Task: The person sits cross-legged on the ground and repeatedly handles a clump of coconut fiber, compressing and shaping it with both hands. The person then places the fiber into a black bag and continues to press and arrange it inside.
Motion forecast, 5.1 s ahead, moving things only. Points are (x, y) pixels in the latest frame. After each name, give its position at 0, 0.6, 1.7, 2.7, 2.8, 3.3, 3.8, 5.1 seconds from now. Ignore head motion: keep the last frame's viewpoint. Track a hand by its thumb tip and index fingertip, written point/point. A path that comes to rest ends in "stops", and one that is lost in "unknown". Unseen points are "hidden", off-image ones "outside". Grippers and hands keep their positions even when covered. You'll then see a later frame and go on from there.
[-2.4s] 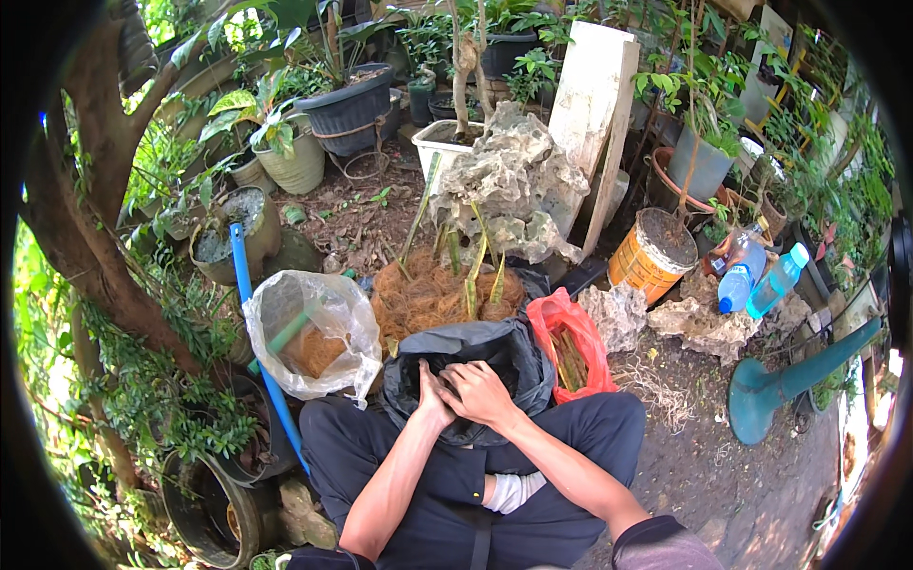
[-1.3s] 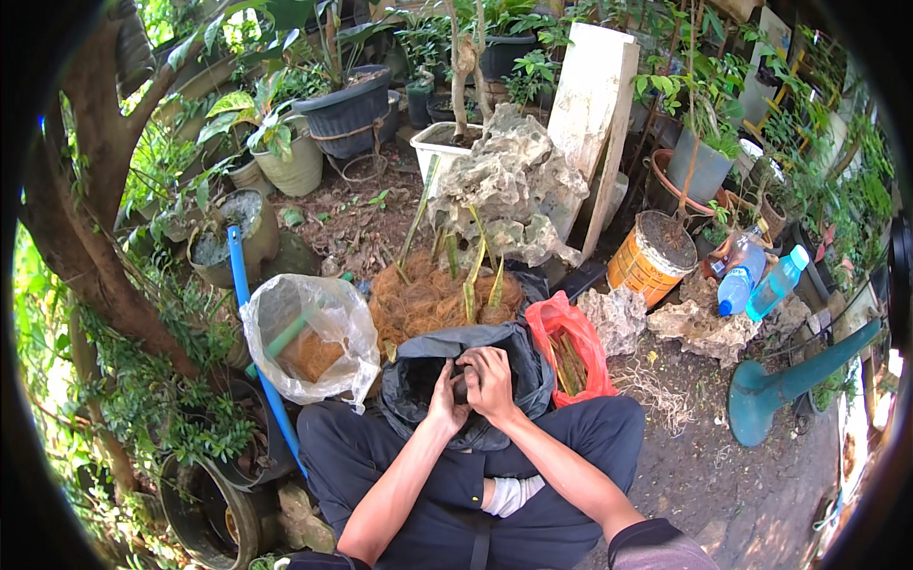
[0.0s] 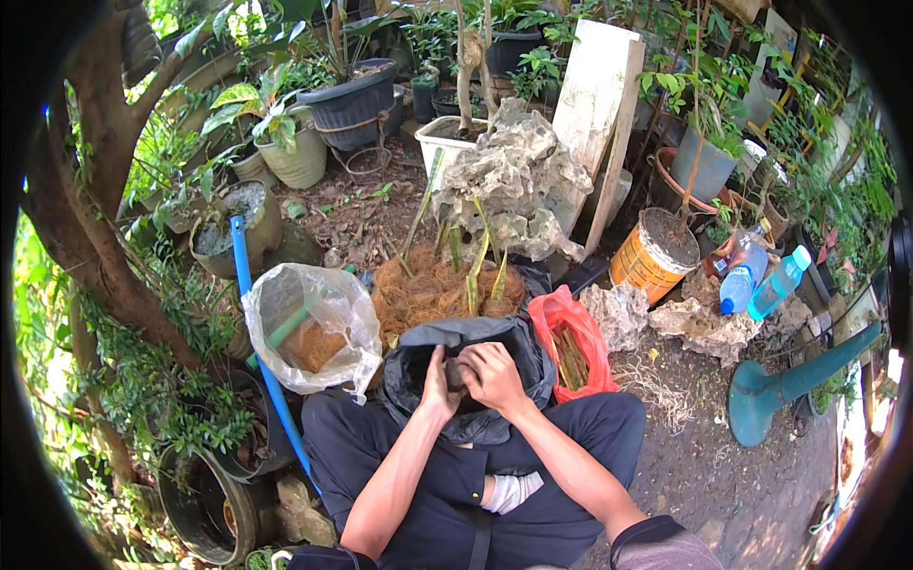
dark brown clump of fiber and soil: (455, 373) (471, 365) (473, 372) (482, 369) (483, 369) (451, 374) (453, 377) (478, 376)
left hand: (439, 346)/(455, 361) (417, 345)/(452, 354) (413, 349)/(440, 352) (419, 351)/(444, 356) (420, 351)/(445, 357) (433, 353)/(459, 355) (438, 348)/(449, 363) (410, 360)/(449, 359)
right hand: (461, 366)/(465, 358) (467, 348)/(464, 345) (469, 347)/(465, 354) (477, 336)/(479, 360) (475, 335)/(479, 361) (445, 375)/(445, 351) (458, 363)/(457, 348) (495, 338)/(476, 357)

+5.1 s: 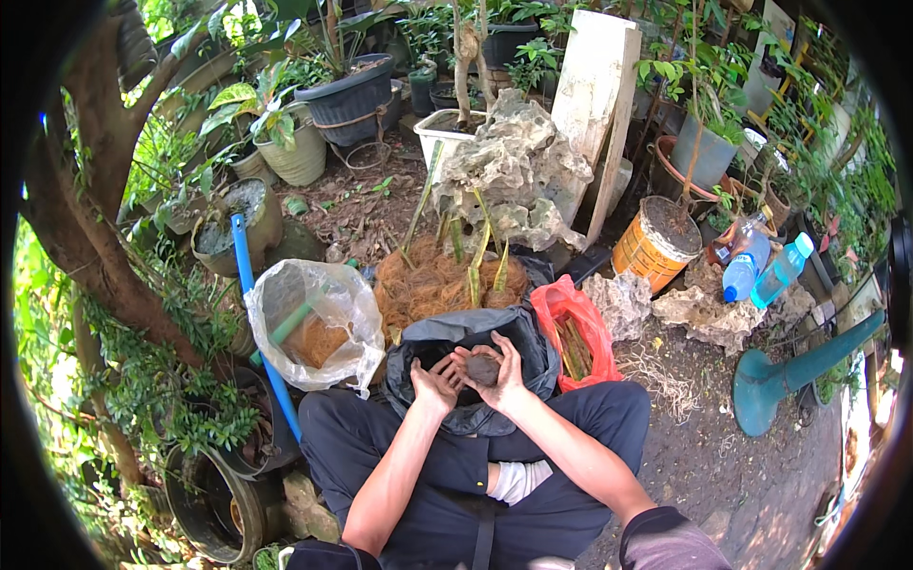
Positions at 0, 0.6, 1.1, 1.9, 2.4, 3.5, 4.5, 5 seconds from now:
dark brown clump of fiber and soil: (481, 370) (492, 362) (455, 370) (459, 371) (478, 369) (456, 372) (472, 366) (455, 377)
left hand: (412, 356)/(452, 355) (419, 358)/(447, 354) (433, 348)/(464, 352) (425, 339)/(466, 346) (425, 337)/(445, 342) (434, 341)/(442, 356) (448, 351)/(473, 357) (430, 341)/(449, 350)
right hand: (497, 332)/(479, 352) (491, 326)/(493, 347) (454, 358)/(451, 355) (451, 375)/(457, 357) (478, 331)/(467, 353) (456, 372)/(457, 359) (466, 351)/(470, 357) (454, 371)/(457, 355)

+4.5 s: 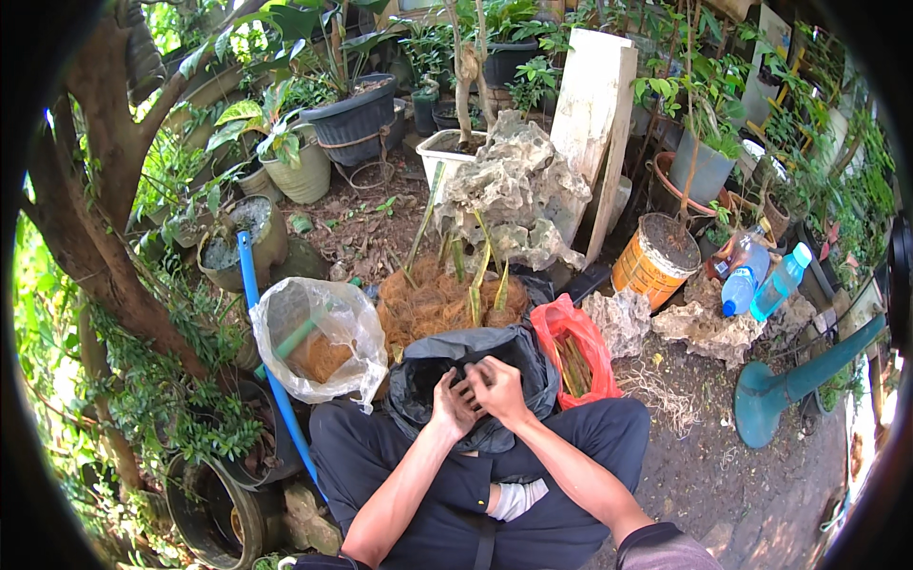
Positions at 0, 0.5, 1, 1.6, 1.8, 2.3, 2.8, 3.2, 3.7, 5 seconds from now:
dark brown clump of fiber and soil: (475, 383) (458, 393) (457, 393) (485, 380) (486, 383) (456, 394) (456, 396) (468, 386) (480, 369) (487, 382)
left hand: (452, 368)/(476, 374) (434, 358)/(453, 367) (419, 360)/(468, 364) (424, 372)/(454, 373) (431, 374)/(460, 376) (436, 364)/(457, 374) (420, 362)/(445, 379) (429, 359)/(468, 368) (430, 365)/(441, 363) (445, 376)/(463, 377)
right hand: (469, 368)/(473, 374) (457, 387)/(460, 372) (447, 400)/(451, 381) (487, 347)/(476, 363) (485, 349)/(484, 371) (451, 396)/(450, 384) (456, 389)/(457, 378) (456, 384)/(464, 373) (488, 351)/(467, 349) (486, 348)/(486, 369)

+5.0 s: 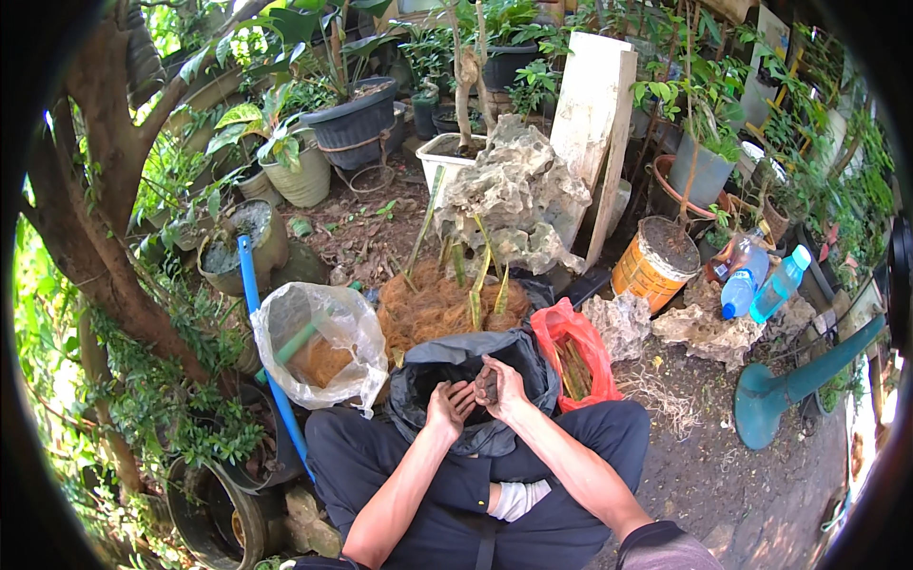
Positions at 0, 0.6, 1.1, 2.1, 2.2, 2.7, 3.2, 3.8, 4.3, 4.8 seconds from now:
dark brown clump of fiber and soil: (488, 386) (456, 396) (454, 396) (476, 377) (458, 393) (448, 401) (454, 387) (445, 391) (454, 393) (457, 394)
left hand: (445, 380)/(464, 381) (426, 368)/(448, 382) (426, 365)/(465, 374) (437, 375)/(468, 383) (435, 373)/(458, 379) (422, 373)/(442, 383) (441, 369)/(449, 368) (428, 365)/(442, 374) (427, 361)/(441, 381) (419, 363)/(432, 385)
right hand: (487, 352)/(487, 373) (468, 378)/(461, 377) (447, 402)/(453, 387) (466, 368)/(467, 379) (450, 387)/(451, 380) (467, 377)/(467, 374) (457, 385)/(460, 375) stops

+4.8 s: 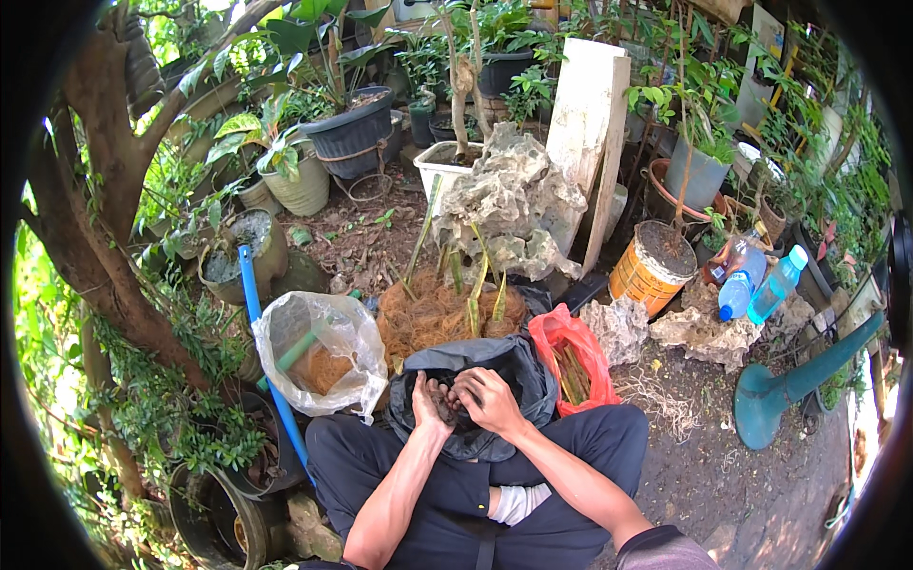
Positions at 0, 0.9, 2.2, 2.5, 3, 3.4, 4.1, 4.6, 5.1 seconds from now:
dark brown clump of fiber and soil: (455, 400) (466, 394) (468, 392) (470, 393) (481, 384) (477, 388) (473, 386) (464, 387) (464, 389)
left hand: (418, 370)/(430, 392) (446, 372)/(464, 400) (478, 388)/(481, 394) (478, 388)/(484, 393) (485, 387)/(484, 401) (473, 382)/(478, 401) (451, 370)/(468, 388) (448, 370)/(457, 374) (452, 371)/(467, 382)
right hand: (459, 392)/(460, 387) (467, 370)/(471, 375) (481, 360)/(491, 377) (486, 356)/(486, 376) (500, 343)/(496, 364) (479, 356)/(482, 369) (476, 353)/(481, 368) (475, 362)/(478, 370) (469, 367)/(477, 372)

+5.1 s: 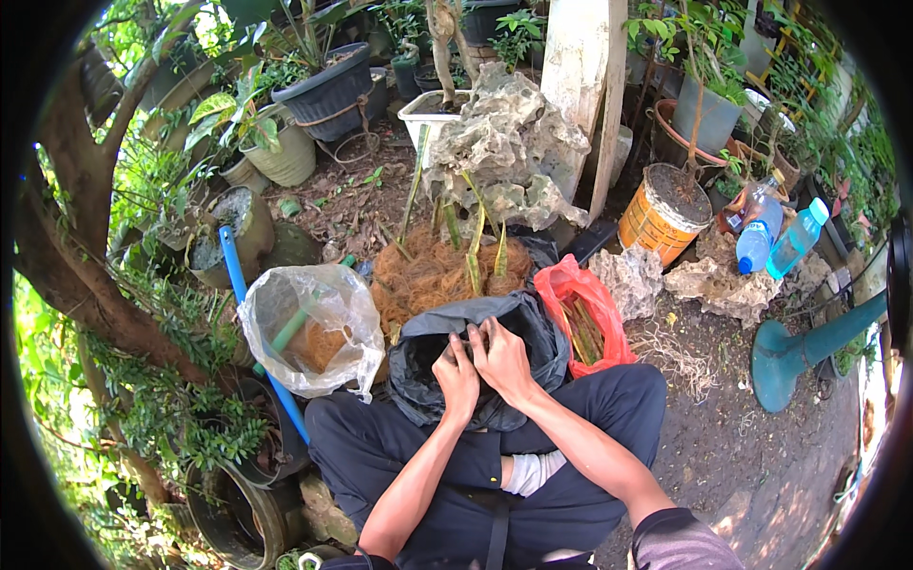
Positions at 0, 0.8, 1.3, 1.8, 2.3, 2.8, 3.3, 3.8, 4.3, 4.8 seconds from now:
dark brown clump of fiber and soil: (468, 353) (470, 358) (467, 356) (467, 357) (453, 355) (454, 357) (453, 360) (465, 366) (485, 365) (481, 358)
left hand: (454, 335)/(472, 346) (449, 336)/(469, 346) (449, 339)/(472, 352) (443, 338)/(467, 351) (423, 332)/(449, 352) (414, 332)/(441, 351) (402, 337)/(436, 349) (429, 342)/(461, 356) (445, 342)/(465, 341) (461, 349)/(476, 361)
right hand: (472, 330)/(481, 334) (463, 335)/(479, 345) (467, 331)/(474, 338) (473, 323)/(465, 330) (465, 334)/(460, 333) (469, 331)/(464, 338) (471, 330)/(465, 346) (472, 337)/(453, 356) (489, 324)/(479, 351) (496, 320)/(486, 341)

